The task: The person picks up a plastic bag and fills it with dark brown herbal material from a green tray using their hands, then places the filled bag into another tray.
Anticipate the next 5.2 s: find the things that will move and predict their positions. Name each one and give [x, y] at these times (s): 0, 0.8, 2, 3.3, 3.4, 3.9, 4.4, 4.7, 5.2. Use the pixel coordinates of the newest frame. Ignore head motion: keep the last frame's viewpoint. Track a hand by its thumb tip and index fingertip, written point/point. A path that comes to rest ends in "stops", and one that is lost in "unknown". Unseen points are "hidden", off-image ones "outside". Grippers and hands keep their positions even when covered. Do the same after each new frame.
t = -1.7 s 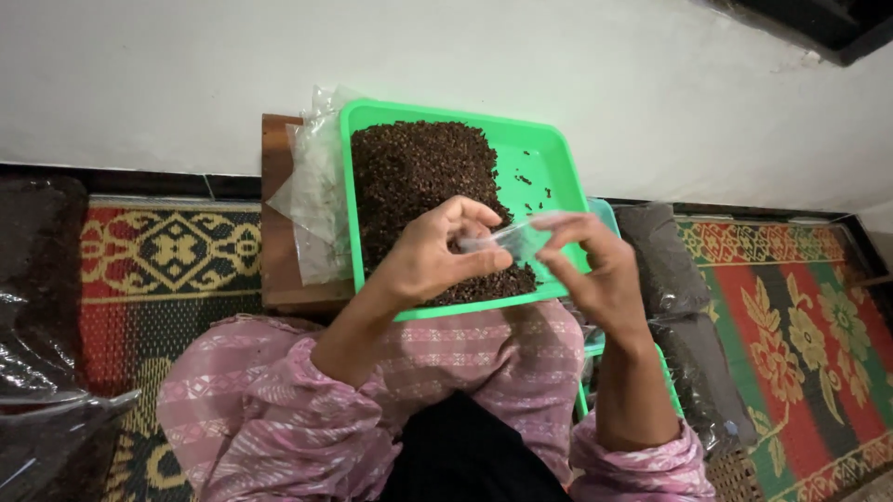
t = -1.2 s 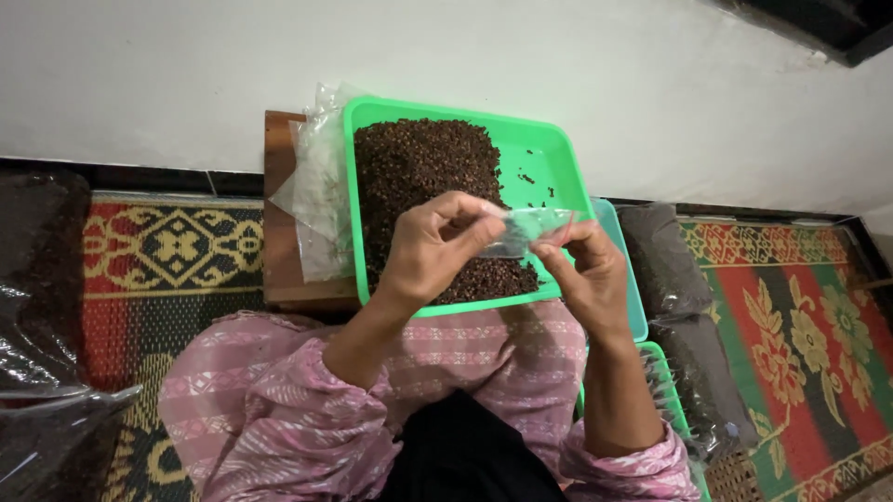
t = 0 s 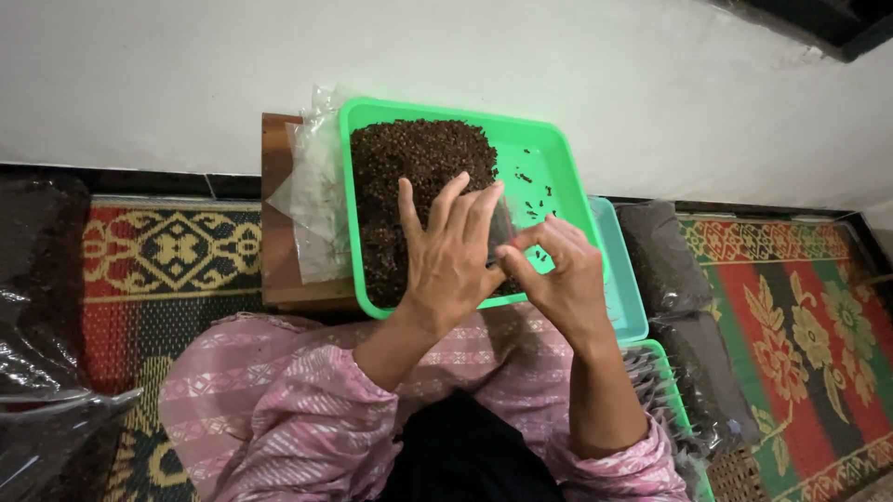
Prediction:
small clear zip bag: [498, 227] [437, 192] [480, 172] [494, 178] [500, 182] [490, 189] [467, 178] [469, 176] [478, 170]
left hand: [508, 242]/[500, 180] [467, 209]/[433, 166] [505, 188]/[480, 161] [506, 205]/[480, 184] [521, 210]/[492, 176] [520, 215]/[499, 136] [498, 203]/[480, 160] [498, 205]/[474, 157] [492, 189]/[472, 157]
right hand: [499, 250]/[515, 251] [540, 273]/[538, 225] [515, 199]/[515, 184] [532, 188]/[540, 186] [528, 191]/[536, 188] [523, 194]/[516, 197] [514, 165]/[505, 143] [469, 153]/[468, 139] [509, 204]/[502, 191]

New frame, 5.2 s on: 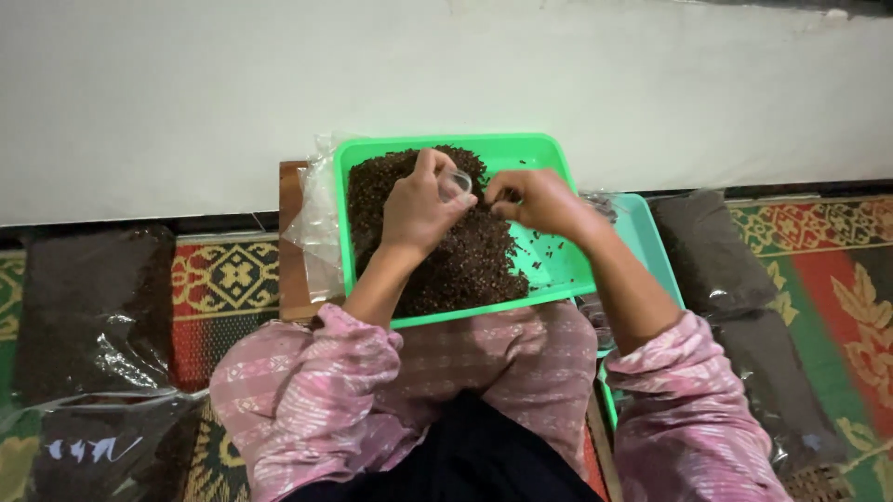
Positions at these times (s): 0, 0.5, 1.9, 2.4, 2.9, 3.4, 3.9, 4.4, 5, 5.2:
small clear zip bag: [455, 187] [468, 185] [473, 176] [458, 196] [421, 187] [439, 195] [455, 192] [463, 187] [446, 188] [448, 189]
left hand: [471, 201]/[447, 177] [481, 193]/[456, 177] [455, 176]/[445, 166] [491, 214]/[463, 169] [458, 201]/[434, 167] [470, 216]/[447, 180] [478, 204]/[455, 187] [487, 208]/[467, 186] [475, 202]/[460, 177] [475, 208]/[462, 178]
right hand: [497, 213]/[489, 201] [487, 183]/[477, 165] [506, 175]/[508, 181] [464, 221]/[474, 207] [525, 256]/[520, 213] [484, 245]/[482, 199] [497, 196]/[489, 172] [484, 185]/[478, 168] [518, 235]/[509, 200] [492, 237]/[491, 201]

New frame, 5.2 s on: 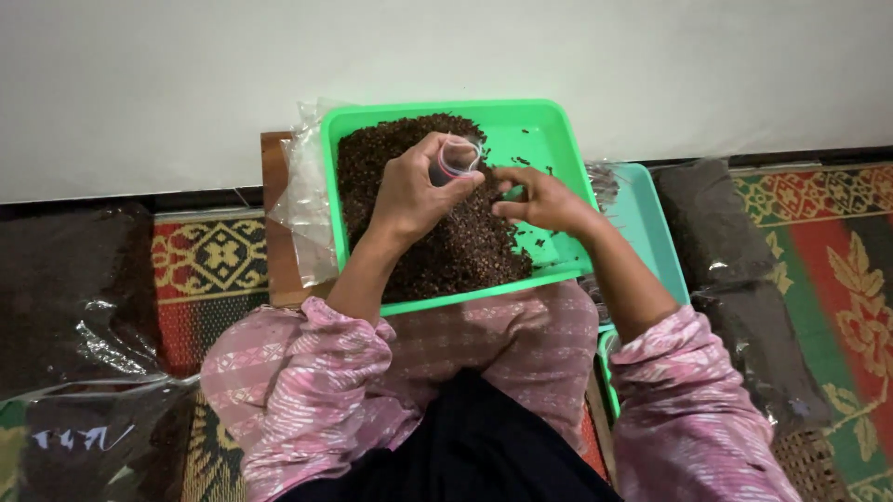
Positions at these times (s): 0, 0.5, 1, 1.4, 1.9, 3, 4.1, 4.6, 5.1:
right hand: [497, 214]/[496, 175] [490, 201]/[489, 185] [477, 149]/[485, 137] [509, 134]/[503, 128] [528, 253]/[519, 209] [513, 167]/[506, 141] [498, 157]/[493, 157] [479, 210]/[482, 194] [498, 153]/[492, 136]

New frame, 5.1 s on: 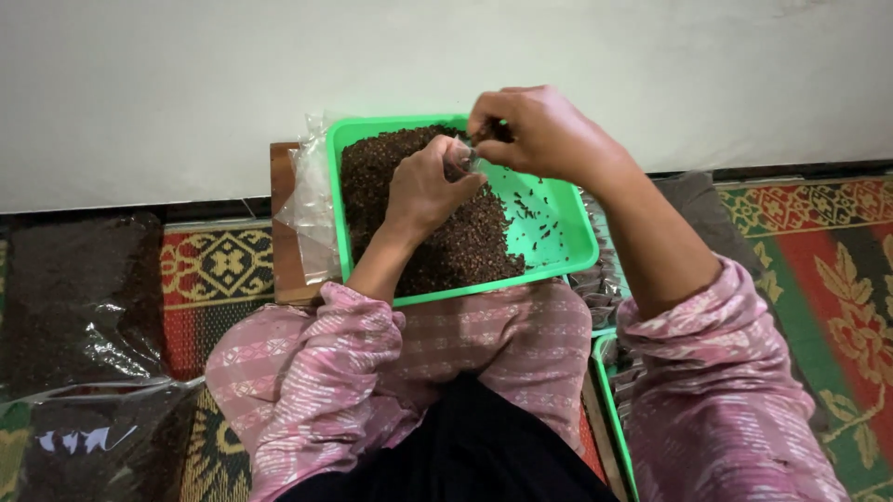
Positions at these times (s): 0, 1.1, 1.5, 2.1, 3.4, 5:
small clear zip bag: [460, 160] [453, 164] [455, 165] [458, 164] [454, 167] [487, 209]
left hand: [486, 181]/[463, 165] [477, 181]/[458, 152] [479, 181]/[459, 153] [478, 187]/[458, 166] [480, 183]/[457, 165] [492, 225]/[490, 192]
right hand: [489, 152]/[482, 136] [491, 225]/[488, 198] [485, 198]/[479, 185] [471, 159]/[463, 147] [472, 182]/[474, 170] [522, 211]/[516, 200]

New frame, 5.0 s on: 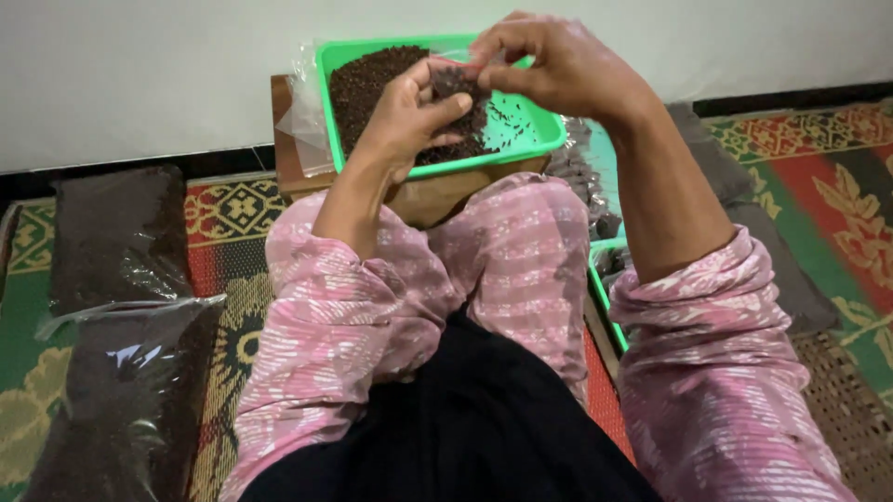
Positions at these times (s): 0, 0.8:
small clear zip bag: [459, 86] [508, 55]
left hand: [466, 105]/[466, 75] [484, 36]/[493, 24]
right hand: [490, 83]/[484, 72] [540, 28]/[555, 18]

